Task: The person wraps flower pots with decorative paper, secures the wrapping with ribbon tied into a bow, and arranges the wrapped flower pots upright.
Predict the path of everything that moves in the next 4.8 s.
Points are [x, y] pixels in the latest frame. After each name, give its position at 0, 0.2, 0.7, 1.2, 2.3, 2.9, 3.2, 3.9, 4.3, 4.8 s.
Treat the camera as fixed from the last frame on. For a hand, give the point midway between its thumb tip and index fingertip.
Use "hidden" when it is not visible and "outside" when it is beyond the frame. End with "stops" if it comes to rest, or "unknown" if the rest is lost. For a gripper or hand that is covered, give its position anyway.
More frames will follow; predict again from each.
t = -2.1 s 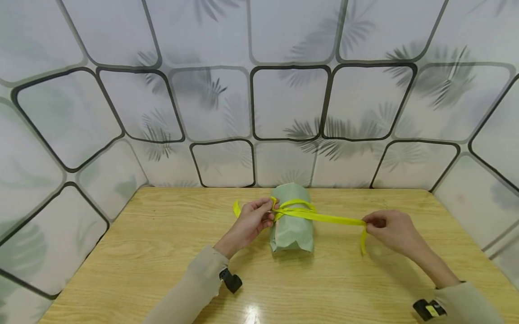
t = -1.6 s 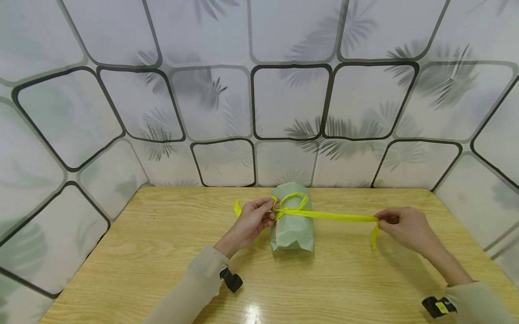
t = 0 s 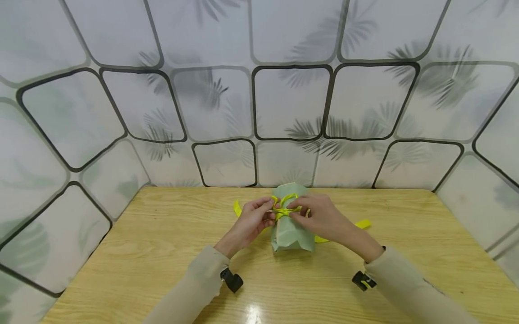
left hand: [276, 200] [277, 199] [277, 198] [281, 201] [287, 207] [284, 205] [282, 205] [277, 199] stops
right hand: [289, 213] [284, 216] [295, 215] [300, 211] [295, 204] [292, 210] [293, 204] [299, 200] [309, 200] [320, 202]

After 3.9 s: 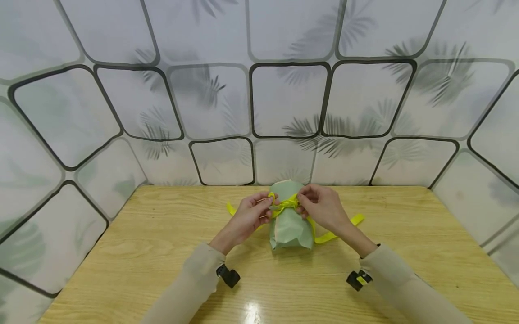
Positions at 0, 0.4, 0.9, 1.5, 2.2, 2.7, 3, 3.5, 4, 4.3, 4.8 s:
left hand: [275, 198] [274, 198] [271, 199] [269, 194] [266, 203] [259, 204] [260, 202] [259, 206] [255, 214] [255, 216] [254, 218]
right hand: [297, 198] [307, 197] [318, 200] [315, 193] [321, 205] [325, 205] [322, 197] [325, 203] [325, 210] [324, 213] [324, 215]

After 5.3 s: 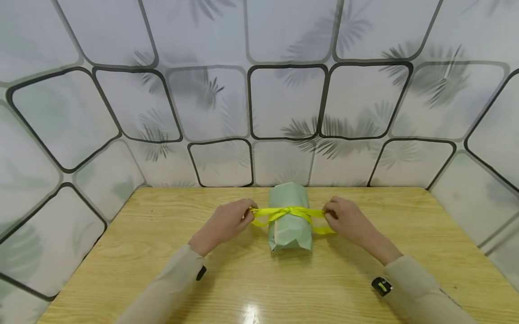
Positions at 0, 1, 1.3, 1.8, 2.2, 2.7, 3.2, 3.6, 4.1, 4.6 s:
left hand: [254, 212] [258, 201] [268, 206] [265, 220] [261, 232] [266, 235] [267, 242] [268, 236] [262, 251] [270, 217]
right hand: [324, 213] [321, 205] [309, 203] [313, 210] [317, 207] [291, 212] [288, 216] [288, 216] [293, 209] [306, 209]

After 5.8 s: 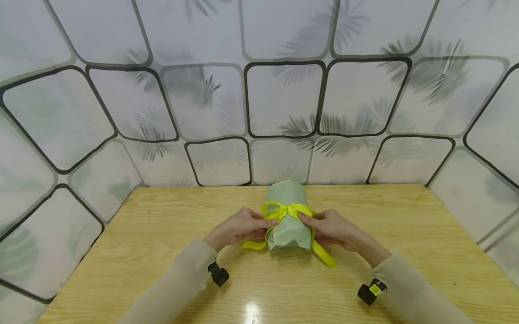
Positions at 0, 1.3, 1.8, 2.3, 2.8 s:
potted plant wrapped in green paper: [289, 216] [286, 213] [284, 206] [284, 207] hidden
yellow ribbon: [288, 210] [285, 216] [285, 224] [284, 229] hidden

